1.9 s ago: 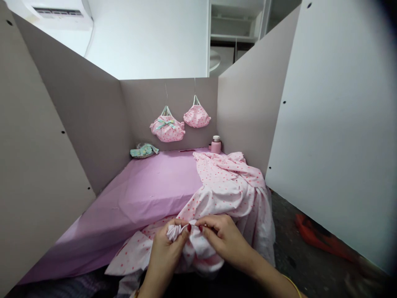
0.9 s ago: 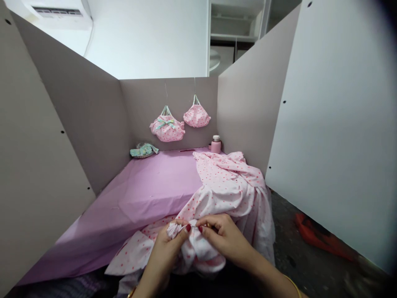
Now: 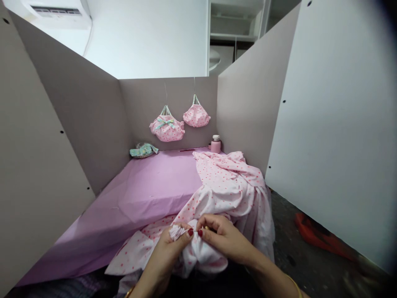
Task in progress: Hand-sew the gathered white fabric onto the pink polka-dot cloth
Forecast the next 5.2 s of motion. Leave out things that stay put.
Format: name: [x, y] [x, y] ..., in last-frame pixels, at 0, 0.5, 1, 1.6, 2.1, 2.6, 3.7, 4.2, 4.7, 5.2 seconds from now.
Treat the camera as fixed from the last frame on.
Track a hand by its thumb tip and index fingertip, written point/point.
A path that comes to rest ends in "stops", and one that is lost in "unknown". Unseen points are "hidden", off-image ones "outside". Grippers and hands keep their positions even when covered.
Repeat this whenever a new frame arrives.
pink polka-dot cloth with gathered white edge: [197, 251] [194, 248] [192, 241] [191, 250] [197, 238] [188, 245] [194, 237] [200, 240] [197, 242] [195, 243]
sewing needle with thread: [195, 230] [194, 227] [202, 221] [185, 225] [266, 231] [191, 216] hidden [203, 218] [197, 221] [193, 223]
left hand: [195, 231]/[193, 235] [194, 227]/[192, 230] [182, 217]/[179, 219] [189, 226]/[191, 231] [182, 218]/[184, 218] [181, 219]/[182, 217] [177, 217]/[179, 216] [187, 224]/[188, 226] stops
right hand: [199, 231]/[196, 235] [197, 223]/[193, 218] [204, 226]/[200, 216] [190, 227]/[181, 225] [298, 238]/[276, 256] [193, 229]/[188, 216] unknown

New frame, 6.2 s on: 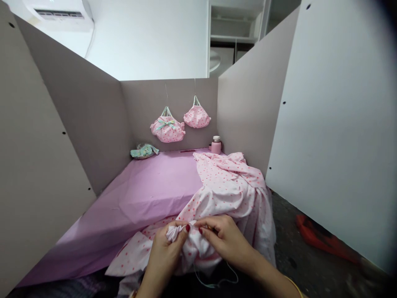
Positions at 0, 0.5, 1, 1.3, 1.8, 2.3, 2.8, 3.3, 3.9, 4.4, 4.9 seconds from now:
pink polka-dot cloth with gathered white edge: [195, 245] [195, 245] [195, 246] [195, 247] [195, 246] [195, 248] [200, 252] [196, 250] [193, 242] [197, 247] [197, 238]
sewing needle with thread: [193, 225] [193, 226] [192, 226] [193, 226] [194, 226] [194, 229] [198, 233] [196, 230] [201, 225] [196, 232] [255, 215]
left hand: [189, 227]/[191, 230] [190, 226]/[191, 229] [190, 226]/[192, 227] [190, 227]/[191, 229] [190, 228]/[190, 231] [192, 227]/[190, 231] [196, 234]/[194, 236] [195, 230]/[193, 232] [181, 221]/[180, 222] [186, 223]/[189, 226] [180, 218]/[182, 219]
right hand: [201, 231]/[189, 225] [201, 232]/[189, 226] [199, 234]/[186, 225] [201, 233]/[187, 230] [202, 231]/[191, 235] [200, 234]/[190, 231] [200, 237]/[196, 242] [197, 226]/[194, 222] [202, 231]/[201, 237] [214, 228]/[207, 232] [274, 218]/[265, 224]

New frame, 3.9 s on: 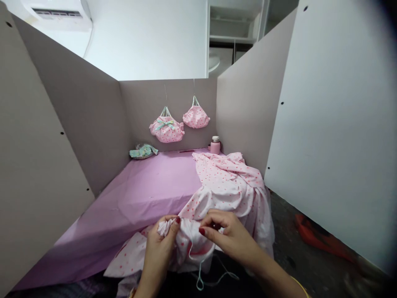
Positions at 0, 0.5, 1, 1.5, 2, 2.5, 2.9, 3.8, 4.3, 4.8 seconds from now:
sewing needle with thread: [199, 224] [194, 231] [252, 214] [194, 220] [273, 232] [235, 231] [195, 221] [191, 224] stops
left hand: [179, 221]/[179, 222] [184, 223]/[187, 226] [178, 218]/[180, 219] [182, 220]/[185, 222] [180, 220]/[182, 222] [182, 221]/[184, 221] [187, 226]/[188, 229] stops
right hand: [200, 230]/[200, 236] [212, 226]/[204, 230] [271, 216]/[262, 223] [198, 220]/[197, 225] [374, 289]/outside [225, 227]/[215, 216] [197, 222]/[198, 231] [199, 228]/[188, 228] [198, 228]/[189, 216] [199, 230]/[186, 226]

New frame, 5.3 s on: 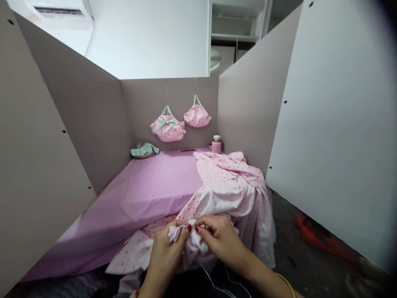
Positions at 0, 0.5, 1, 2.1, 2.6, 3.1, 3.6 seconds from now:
pink polka-dot cloth with gathered white edge: [195, 244] [194, 246] [194, 246] [197, 249] [196, 251] [195, 249] [189, 202]
sewing needle with thread: [194, 225] [194, 227] [194, 227] [196, 230] [194, 231] [193, 227] [195, 176]
left hand: [189, 227]/[190, 229] [190, 226]/[190, 229] [191, 225]/[191, 228] [195, 229]/[194, 232] [195, 230]/[194, 235] [194, 228]/[193, 231] [170, 175]/[166, 174]
right hand: [199, 229]/[190, 230] [200, 231]/[190, 231] [199, 230]/[190, 228] [199, 234]/[191, 233] [196, 234]/[196, 236] [194, 226]/[188, 221] [197, 174]/[194, 174]

